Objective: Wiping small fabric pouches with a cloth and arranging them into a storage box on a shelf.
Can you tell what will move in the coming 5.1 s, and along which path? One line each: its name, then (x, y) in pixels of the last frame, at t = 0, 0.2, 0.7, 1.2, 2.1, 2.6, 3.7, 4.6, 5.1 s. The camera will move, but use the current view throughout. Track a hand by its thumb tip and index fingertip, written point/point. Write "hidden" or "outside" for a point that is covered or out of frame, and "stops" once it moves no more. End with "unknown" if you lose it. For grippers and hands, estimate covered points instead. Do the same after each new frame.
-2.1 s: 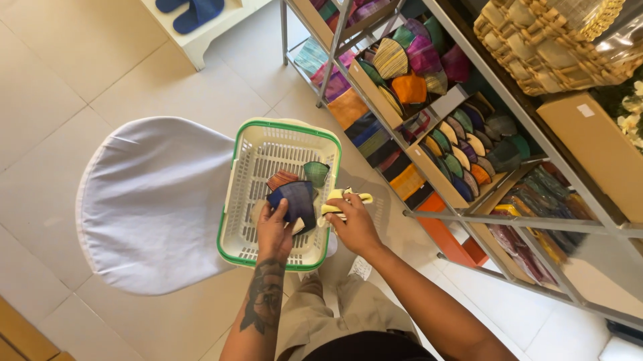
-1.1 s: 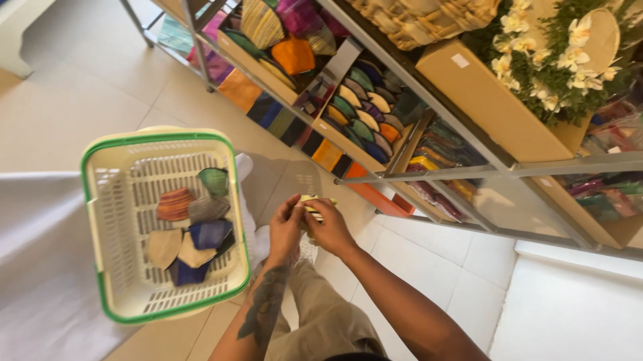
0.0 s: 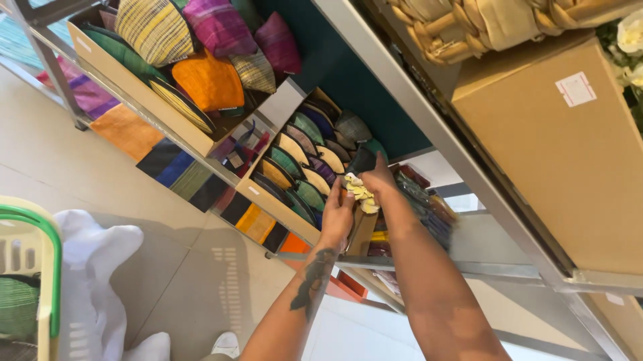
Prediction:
yellow cloth: (361, 193) (361, 194) (365, 215) (334, 317) outside outside outside outside outside
dark green-black woven pouch: (362, 161) (363, 164) (361, 179) (277, 340) outside outside outside outside outside
left hand: (351, 192)/(341, 177) (348, 190)/(339, 176) (342, 196)/(328, 173) (291, 321)/(286, 282) outside outside outside outside outside
right hand: (358, 176)/(381, 151) (360, 177)/(380, 155) (361, 186)/(374, 169) (341, 281)/(338, 262) outside/(133, 336) outside (217, 346)/(209, 331) outside outside

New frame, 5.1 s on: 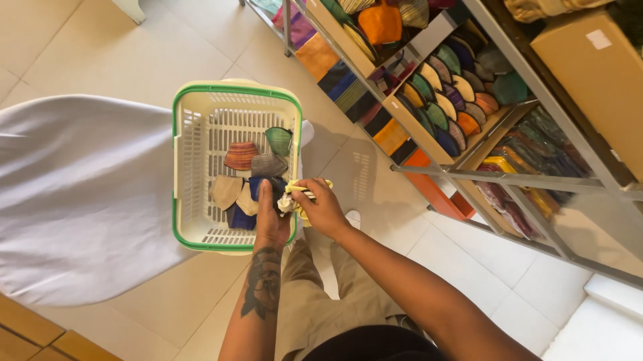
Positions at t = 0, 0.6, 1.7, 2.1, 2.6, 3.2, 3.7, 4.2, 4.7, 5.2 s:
yellow cloth: (296, 197) (331, 186) (419, 154) (405, 168) (409, 172) (407, 202) (369, 198) (319, 187) (321, 188) (324, 192)
dark green-black woven pouch: (277, 193) (283, 164) (283, 164) (283, 164) (283, 164) (283, 164) hidden hidden hidden hidden
cardboard box of small pouches: (454, 100) (454, 100) (433, 101) (428, 107) (427, 107) (403, 125) (302, 146) (233, 183) (236, 185) (244, 183)
left hand: (263, 185)/(271, 177) (330, 176)/(329, 169) (412, 134)/(392, 132) (403, 140)/(385, 132) (400, 147)/(384, 133) (386, 182)/(369, 165) (331, 214)/(332, 210) (251, 217)/(252, 210) (195, 186)/(143, 179) (196, 186)/(155, 177)
right hand: (294, 194)/(295, 185) (337, 180)/(333, 178) (427, 143)/(417, 139) (415, 160)/(403, 152) (420, 165)/(408, 158) (420, 189)/(405, 185) (373, 177)/(360, 184) (309, 172)/(306, 183) (312, 173)/(314, 183) (312, 175)/(314, 179)

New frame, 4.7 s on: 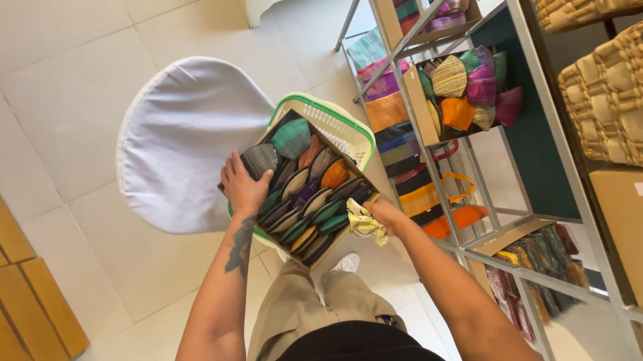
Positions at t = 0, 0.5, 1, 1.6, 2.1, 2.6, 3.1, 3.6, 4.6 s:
yellow cloth: (365, 221) (366, 225) (362, 219) (342, 174) (287, 152) (293, 146) (311, 164) (354, 160) (380, 121)
gray woven pouch: (259, 159) (259, 159) (256, 178) (283, 183) (262, 171) (275, 160) (290, 148) (316, 164) (347, 126)
left hand: (270, 174)/(234, 151) (272, 175)/(243, 154) (259, 185)/(239, 176) (281, 184)/(275, 176) (272, 179)/(265, 167) (291, 175)/(286, 158) (280, 136)/(285, 119) (305, 141)/(310, 129) (298, 147)/(270, 126)
right hand: (363, 205)/(360, 214) (363, 206)/(360, 211) (354, 202)/(359, 208) (356, 154)/(340, 154) (295, 164)/(293, 145) (298, 168)/(287, 149) (319, 179)/(318, 153) (351, 164)/(342, 150) (354, 133)/(359, 121)

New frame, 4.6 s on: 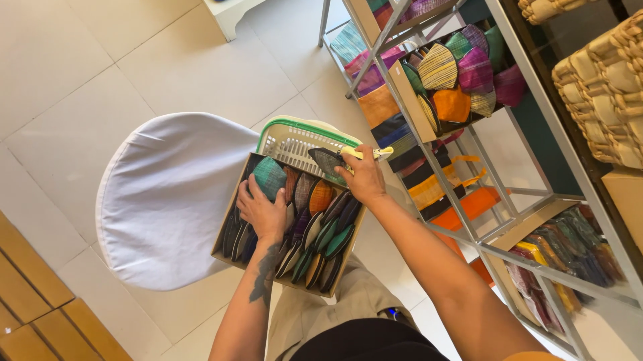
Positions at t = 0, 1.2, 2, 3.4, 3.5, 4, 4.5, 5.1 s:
yellow cloth: (364, 153) (320, 168) (344, 189) (301, 217) (301, 214) (313, 209) (320, 228) (372, 172)
gray woven pouch: (330, 164) hidden hidden hidden hidden hidden (313, 155) (313, 155)
teal woven pouch: (268, 176) (296, 194) (310, 188) (268, 208) (270, 207) (273, 212) (312, 183) (346, 159)
left hand: (283, 191)/(250, 176) (281, 201)/(277, 187) (288, 198)/(287, 183) (240, 194)/(274, 176) (242, 195)/(275, 176) (237, 202)/(270, 182) (296, 200)/(293, 179) (318, 182)/(310, 168)
right hand: (338, 169)/(342, 156) (327, 189)/(306, 168) (342, 185)/(340, 164) (312, 242)/(286, 219) (317, 235)/(291, 207) (324, 232)/(298, 207) (305, 241)/(311, 210) (363, 165)/(370, 156)

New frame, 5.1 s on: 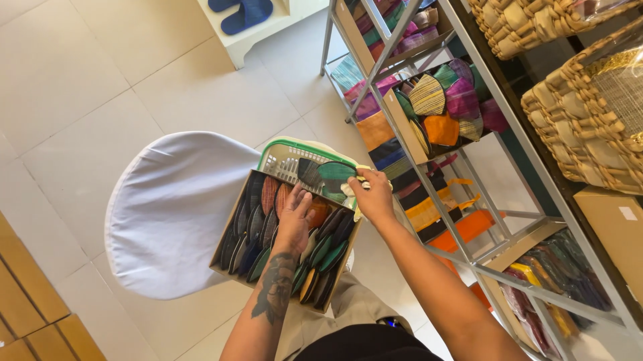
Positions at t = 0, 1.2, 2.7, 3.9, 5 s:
yellow cloth: (359, 188) (312, 228) (254, 252) (295, 222) (318, 222)
teal woven pouch: (336, 175) (321, 189) stops
left hand: (307, 196)/(301, 183) (266, 233)/(265, 224) (231, 264)/(216, 250) (228, 265)/(203, 254) (277, 266)/(256, 245)
right hand: (350, 181)/(358, 173) (309, 242)/(307, 216) (261, 244)/(257, 232) (307, 228)/(308, 216) (331, 238)/(327, 217)

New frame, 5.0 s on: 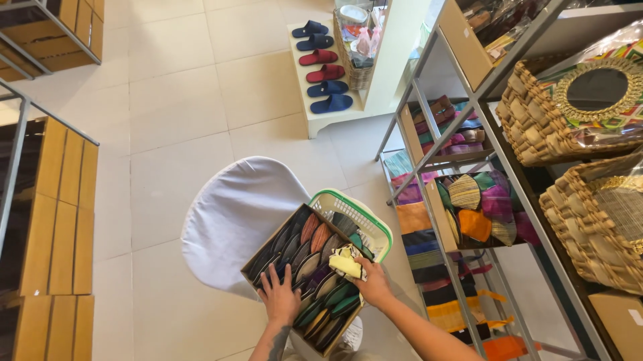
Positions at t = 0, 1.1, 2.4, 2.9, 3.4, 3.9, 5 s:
yellow cloth: (347, 263) (334, 289) (338, 318) (299, 315) (364, 274) (299, 297) (285, 305)
left hand: (299, 291)/(288, 265) (282, 301)/(286, 270) (284, 303)/(289, 273) (275, 298)/(282, 270) (272, 298)/(281, 270) (288, 274)/(292, 258) (269, 292)/(280, 263)
right hand: (355, 281)/(356, 260) (336, 308)/(345, 289) (350, 327)/(349, 312) (304, 324)/(306, 306) (366, 286)/(375, 273) (300, 301)/(303, 286) (290, 313)/(295, 297)

